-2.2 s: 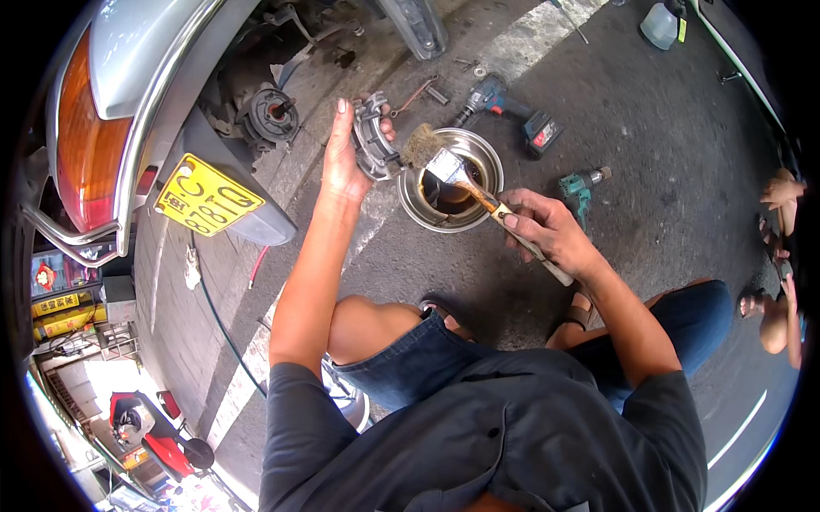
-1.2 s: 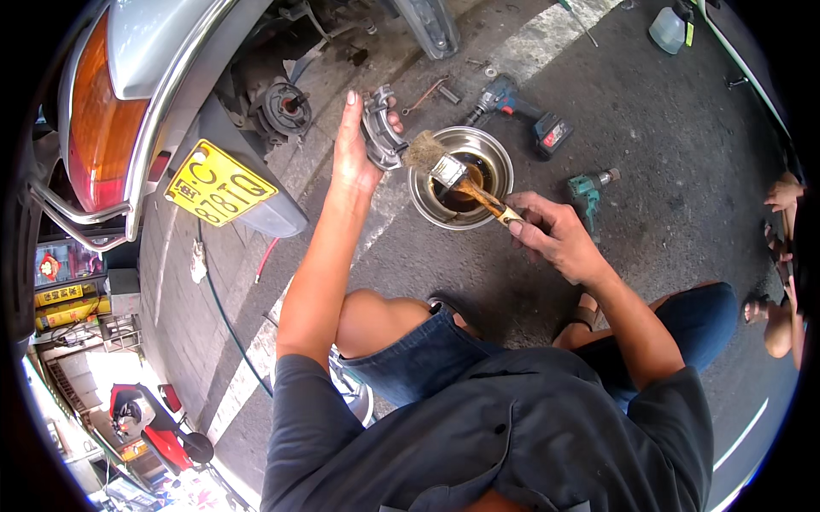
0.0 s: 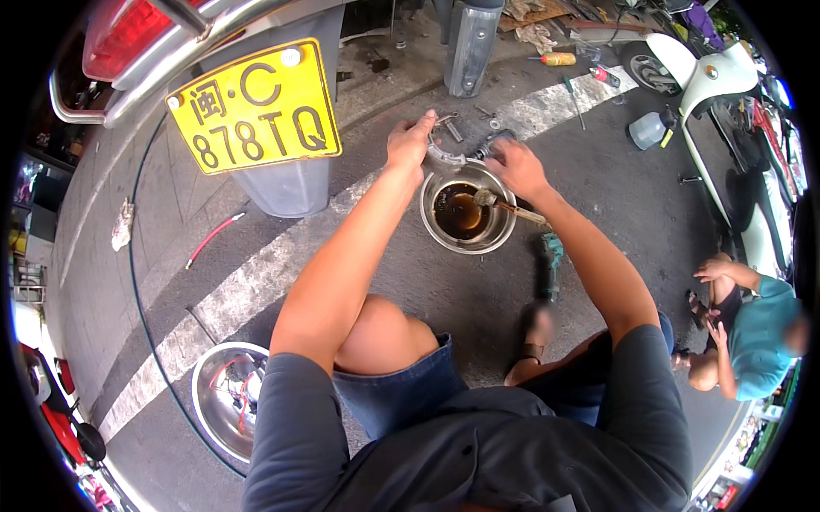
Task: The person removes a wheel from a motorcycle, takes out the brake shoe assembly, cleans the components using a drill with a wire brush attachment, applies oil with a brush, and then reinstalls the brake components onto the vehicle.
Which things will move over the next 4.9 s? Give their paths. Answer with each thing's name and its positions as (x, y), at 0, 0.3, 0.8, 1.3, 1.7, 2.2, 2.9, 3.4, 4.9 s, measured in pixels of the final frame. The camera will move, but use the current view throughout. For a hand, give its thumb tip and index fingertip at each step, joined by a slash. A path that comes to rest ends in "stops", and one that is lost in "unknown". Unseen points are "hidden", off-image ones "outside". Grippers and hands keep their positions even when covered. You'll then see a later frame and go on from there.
brake shoe assembly: (442, 148) (424, 133) (361, 177) (333, 159) (329, 96) (316, 82) stops
left hand: (433, 108)/(428, 120) (420, 111)/(412, 121) (348, 156)/(350, 155) (341, 151)/(321, 149) (332, 90)/(319, 90) (327, 83)/(302, 86) (327, 84)/(306, 82) (324, 85)/(302, 83) (321, 80)/(299, 78)
right hand: (489, 165)/(495, 150) (427, 150)/(432, 135) (356, 170)/(365, 165) (344, 156)/(343, 156) (339, 97)/(342, 105) (332, 86)/(335, 88) (328, 86)/(331, 92) (330, 86)/(333, 89) (330, 83)/(333, 85)

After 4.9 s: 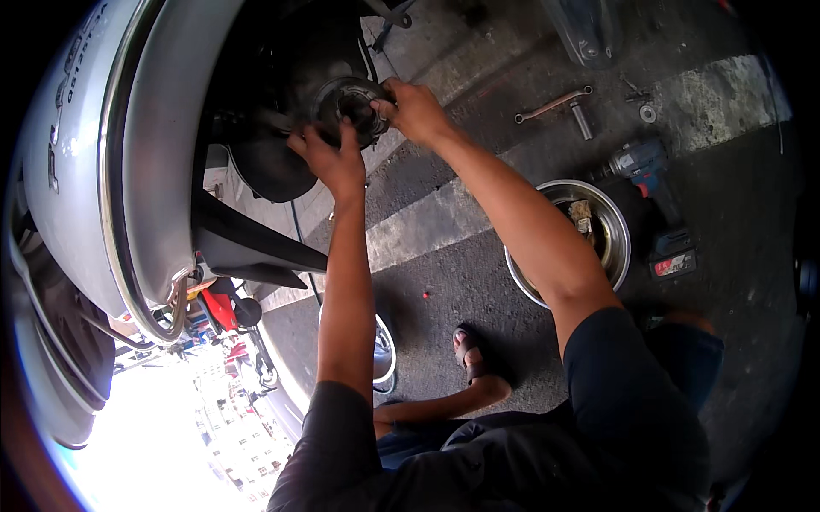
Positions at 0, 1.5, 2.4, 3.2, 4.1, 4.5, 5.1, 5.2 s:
long metal socket: (582, 122) (582, 122) (582, 122) (568, 126) (386, 56) (368, 65) (374, 132) (376, 122)
left hand: (347, 118)/(324, 123) (341, 120)/(316, 112) (354, 114)/(306, 111) (377, 117)/(312, 111) (374, 124)/(313, 111) (344, 132)/(318, 118) (331, 137)/(315, 117) (331, 136)/(315, 116)
right hand: (370, 104)/(385, 95) (373, 100)/(383, 89) (372, 97)/(389, 97) (548, 109)/(557, 92) (360, 73)/(375, 72) (379, 58)/(390, 58) (392, 124)/(401, 122) (384, 125)/(394, 123)

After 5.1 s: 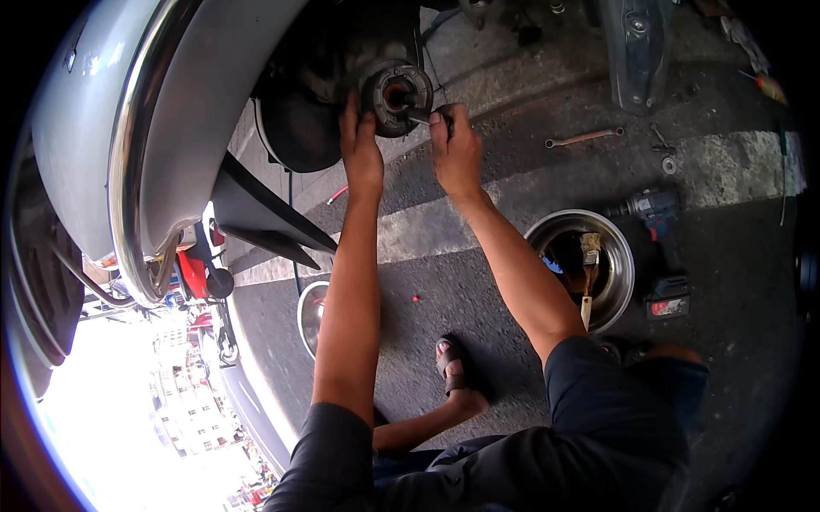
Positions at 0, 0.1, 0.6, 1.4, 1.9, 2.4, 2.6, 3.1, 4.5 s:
long metal socket: (422, 118) (428, 108) (435, 125) (700, 208) (787, 297) stops
blue and black cordless impact wrench: (662, 243) (662, 243) (662, 243) (662, 243) (664, 251) (668, 257) (711, 283) (743, 330) (743, 330)
steel bowl of oil: (577, 271) (577, 271) (577, 271) (577, 271) (577, 271) (577, 271) (577, 271) (571, 270) (666, 208)
left hand: (371, 112)/(358, 89) (372, 111)/(358, 87) (378, 116)/(362, 88) (396, 86)/(374, 71) (485, 295)/(489, 292) (506, 273)/(508, 267) (508, 277)/(510, 273) (481, 253)/(486, 248) (448, 324)/(452, 285)
right hand: (439, 115)/(447, 116) (432, 113)/(441, 114) (451, 118)/(458, 120) (686, 195)/(689, 175) (651, 234)/(668, 214) (665, 233)/(684, 215) (706, 238)/(727, 232) (619, 275)/(625, 273) (672, 263)/(685, 240)

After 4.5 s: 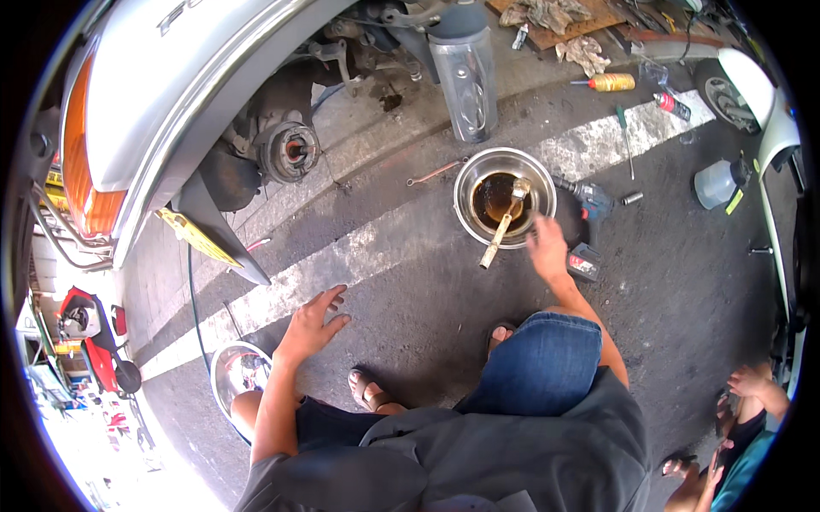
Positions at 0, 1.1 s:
wooden-handled paint brush: (505, 223) (529, 192)
left hand: (347, 324)/(343, 289) (185, 263)/(178, 239)
right hand: (527, 238)/(532, 217) (543, 195)/(543, 194)

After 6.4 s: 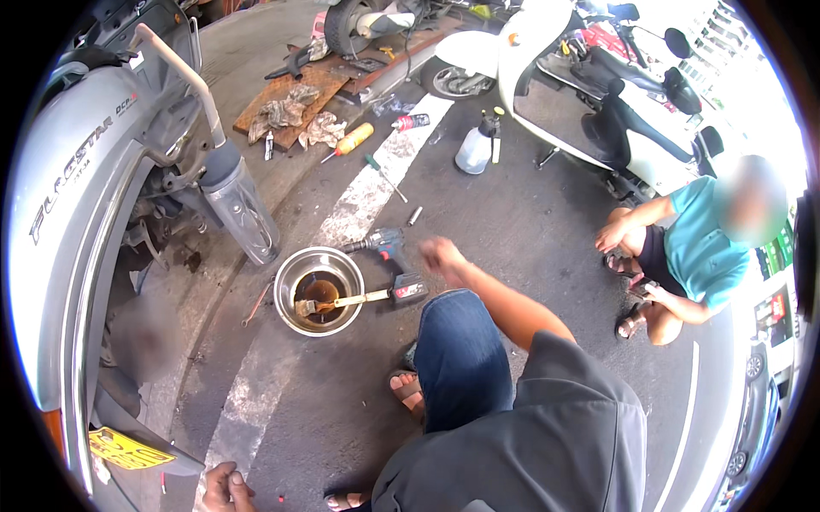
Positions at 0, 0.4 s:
left hand: (236, 472)/(230, 462) (239, 402)/(254, 383)
right hand: (419, 250)/(422, 252) (241, 457)/(215, 433)

